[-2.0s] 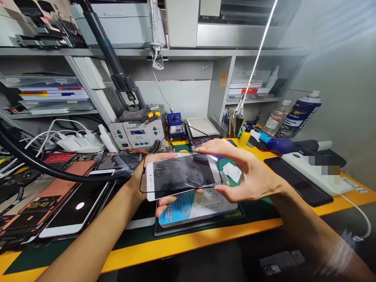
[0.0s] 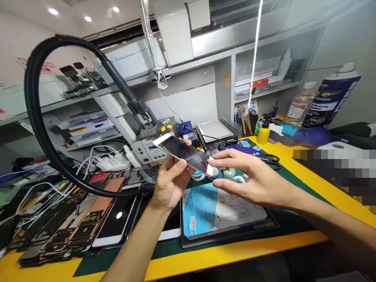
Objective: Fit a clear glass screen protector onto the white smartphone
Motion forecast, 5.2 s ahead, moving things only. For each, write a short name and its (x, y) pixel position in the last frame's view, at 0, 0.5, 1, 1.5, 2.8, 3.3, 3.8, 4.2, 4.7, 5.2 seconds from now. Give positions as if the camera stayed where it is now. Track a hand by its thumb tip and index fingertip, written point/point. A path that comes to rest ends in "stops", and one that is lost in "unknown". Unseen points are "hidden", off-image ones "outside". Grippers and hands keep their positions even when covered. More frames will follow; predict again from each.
white smartphone: (184, 155) (186, 156) (184, 155) (184, 155) (171, 149) (182, 155) (187, 158) (191, 159) (193, 167) (201, 170)
clear glass screen protector: (187, 158) (188, 157) (186, 155) (184, 157) (172, 150) (183, 156) (188, 158) (192, 159) (194, 168) (202, 166)
left hand: (185, 158)/(184, 142) (184, 156)/(185, 144) (182, 157)/(184, 150) (181, 157)/(181, 143) (168, 152)/(171, 138) (181, 158)/(183, 144) (189, 163)/(190, 147) (192, 167)/(193, 147) (181, 164)/(192, 153) (189, 168)/(199, 163)
right hand: (216, 183)/(207, 164) (214, 180)/(207, 167) (215, 180)/(207, 167) (217, 182)/(209, 166) (219, 182)/(210, 165) (216, 190)/(206, 168) (215, 196)/(204, 169) (214, 198)/(204, 169) (216, 213)/(199, 173) (215, 212)/(202, 167)

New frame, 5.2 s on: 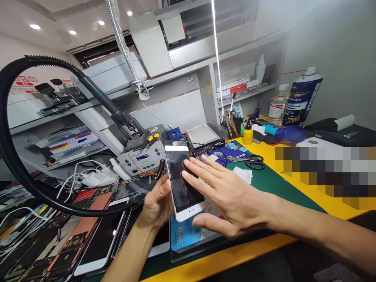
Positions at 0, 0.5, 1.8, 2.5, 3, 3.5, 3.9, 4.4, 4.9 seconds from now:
white smartphone: (184, 179) (188, 185) (205, 195) (203, 195) (176, 179) (177, 178) (178, 181) (190, 181) (194, 189)
clear glass screen protector: (184, 175) (188, 179) (206, 184) (208, 179) (227, 156) (230, 159) (233, 154) (193, 178) (200, 186)
left hand: (170, 179)/(182, 173) (175, 182)/(183, 181) (207, 201)/(202, 166) (205, 199)/(201, 166) (167, 167)/(191, 168) (169, 166)/(188, 169) (168, 170)/(184, 169) (176, 167)/(195, 169) (180, 170)/(191, 174)
right hand: (197, 223)/(184, 177) (196, 216)/(186, 170) (199, 153)/(200, 150) (204, 147)/(201, 153) (222, 131)/(209, 144) (228, 138)/(215, 145) (230, 133)/(214, 140) (208, 191)/(196, 168) (207, 203)/(193, 190)

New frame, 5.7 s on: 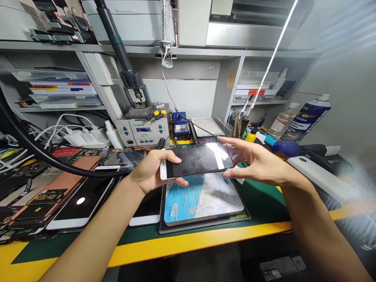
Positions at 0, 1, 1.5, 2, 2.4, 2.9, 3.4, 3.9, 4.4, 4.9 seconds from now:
white smartphone: (195, 162) (191, 169) (197, 158) (199, 162) (198, 163) (199, 164) (201, 165) (202, 165) (201, 161) (201, 162)
clear glass screen protector: (202, 159) (195, 169) (201, 160) (205, 162) (205, 163) (204, 164) (205, 165) (206, 166) (205, 161) (205, 162)
left hand: (180, 163)/(194, 154) (181, 163)/(197, 161) (193, 155)/(194, 151) (207, 162)/(201, 160) (207, 162)/(201, 158) (207, 161)/(203, 159) (207, 160)/(205, 158) (206, 161)/(207, 160) (202, 155)/(196, 153) (205, 157)/(198, 160)
right hand: (224, 174)/(217, 139) (228, 188)/(217, 174) (218, 149)/(210, 146) (227, 143)/(212, 144) (225, 145)/(211, 145) (223, 147)/(211, 147) (221, 148)/(212, 151) (221, 148)/(214, 150) (227, 144)/(210, 148) (222, 148)/(213, 150)

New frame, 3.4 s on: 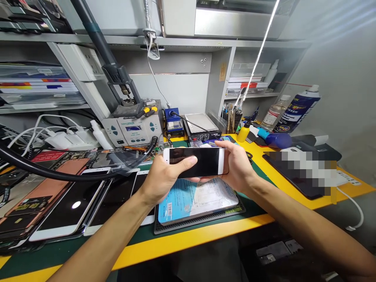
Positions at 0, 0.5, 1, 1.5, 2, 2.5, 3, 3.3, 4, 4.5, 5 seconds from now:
white smartphone: (194, 162) (195, 162) (194, 158) (194, 159) (195, 159) (199, 159) stops
left hand: (199, 157)/(198, 154) (199, 158)/(200, 156) (194, 152)/(189, 150) (197, 154)/(191, 157) (197, 155)/(191, 158) (196, 155)/(193, 161) (197, 153)/(193, 160) (198, 154)/(193, 157) (196, 153)/(187, 157) (195, 153)/(189, 157) (195, 154)/(190, 158)

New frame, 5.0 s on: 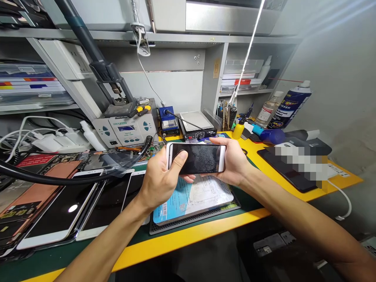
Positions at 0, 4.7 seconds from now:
left hand: (188, 153)/(184, 157) (190, 151)/(188, 150)

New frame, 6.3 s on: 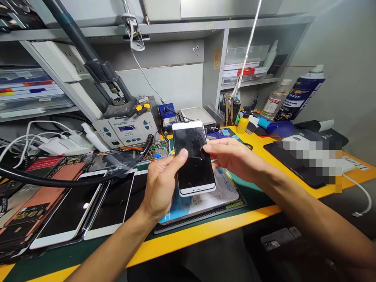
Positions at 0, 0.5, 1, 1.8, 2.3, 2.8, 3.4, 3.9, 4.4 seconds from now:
white smartphone: (193, 157) (196, 162) (197, 163) (192, 168) (190, 172) (188, 176) (187, 172) (193, 150) (193, 154)
clear glass screen protector: (193, 157) (196, 162) (197, 162) (192, 167) (190, 171) (188, 175) (187, 172) (194, 148) (194, 152)
left hand: (189, 151)/(194, 162) (182, 151)/(181, 177) unknown
right hand: (203, 149)/(206, 160) (201, 148)/(208, 162) (201, 147)/(205, 160) (198, 152)/(220, 165) (195, 154)/(219, 165) (193, 161)/(216, 171) (191, 156)/(209, 168) (201, 141)/(204, 138) (211, 135)/(209, 125)

